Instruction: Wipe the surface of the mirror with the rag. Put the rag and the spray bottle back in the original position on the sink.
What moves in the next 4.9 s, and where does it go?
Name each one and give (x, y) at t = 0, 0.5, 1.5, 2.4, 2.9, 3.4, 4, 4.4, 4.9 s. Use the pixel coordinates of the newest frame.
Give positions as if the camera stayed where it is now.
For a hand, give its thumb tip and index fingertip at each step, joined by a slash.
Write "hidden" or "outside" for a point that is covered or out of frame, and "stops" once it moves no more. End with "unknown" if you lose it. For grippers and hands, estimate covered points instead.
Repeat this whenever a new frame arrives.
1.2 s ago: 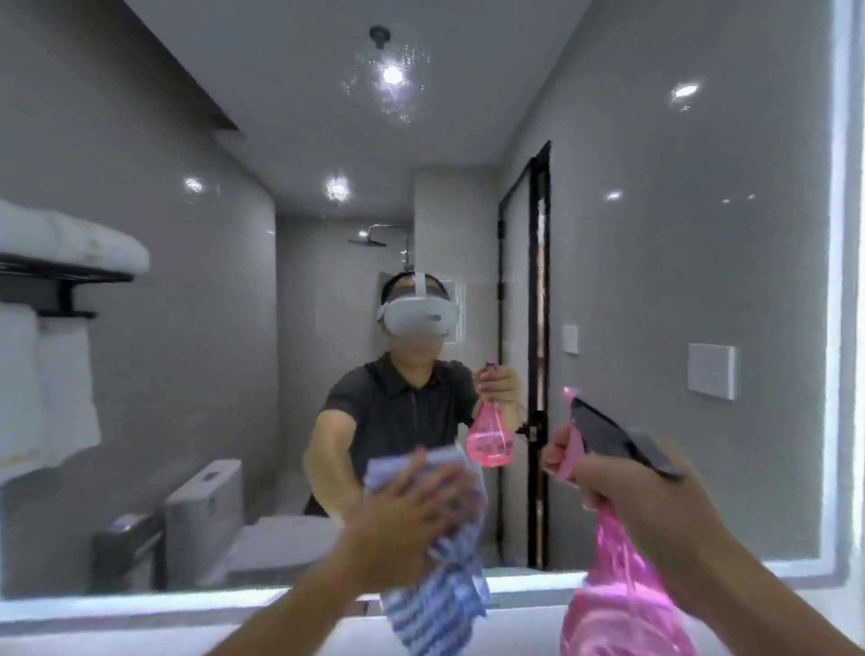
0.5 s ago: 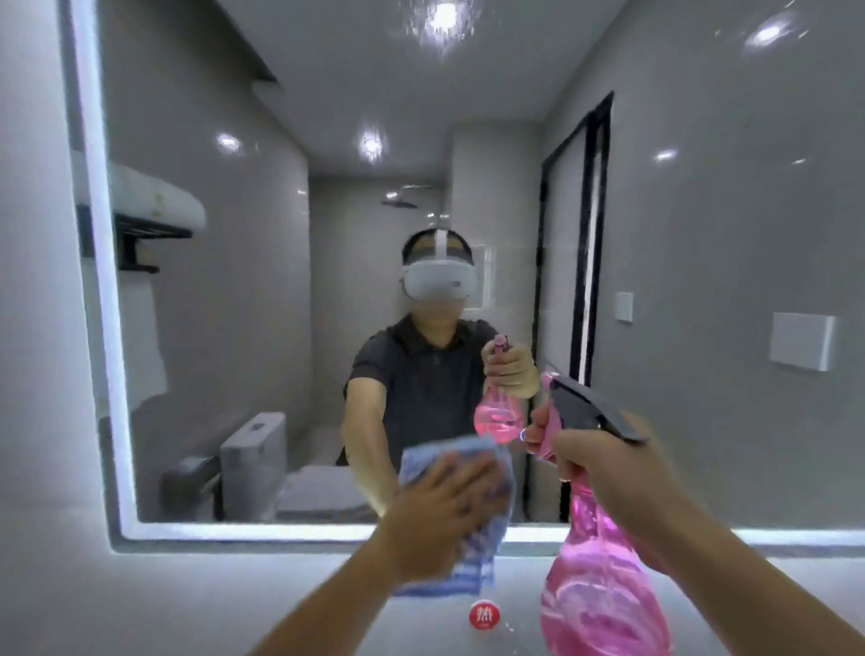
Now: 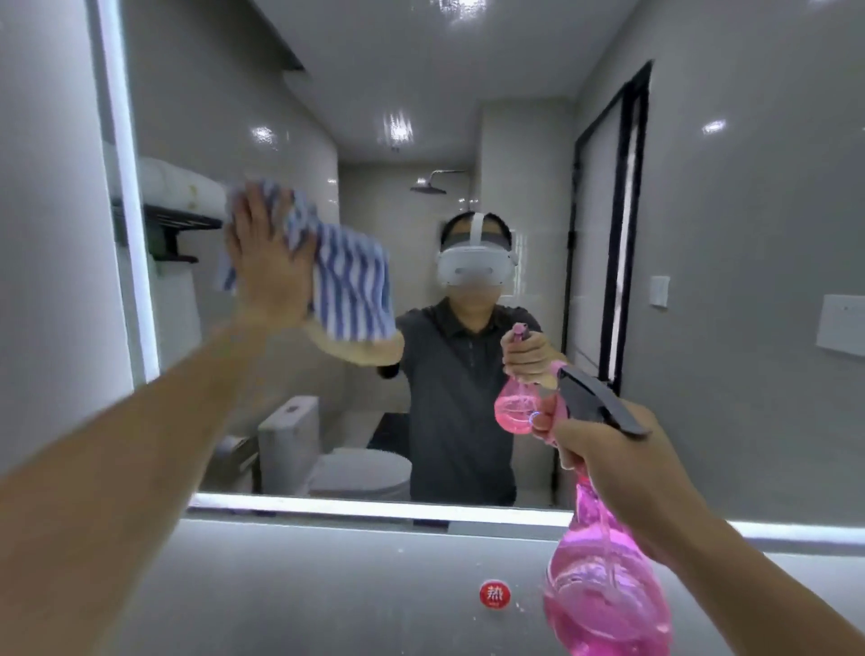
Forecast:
blue and white striped rag: (314, 264) (414, 524) (257, 470) (266, 540) outside outside outside outside outside
pink spray bottle: (601, 548) (563, 589) (298, 468) (241, 636) outside outside outside outside outside
left hand: (306, 225)/(272, 180) (426, 529)/(449, 482) (268, 473)/(303, 439) (252, 516)/(217, 510) outside outside outside outside outside
right hand: (557, 443)/(575, 449) (520, 515)/(533, 529) (303, 415)/(292, 416) (265, 538)/(215, 544) outside outside outside outside outside

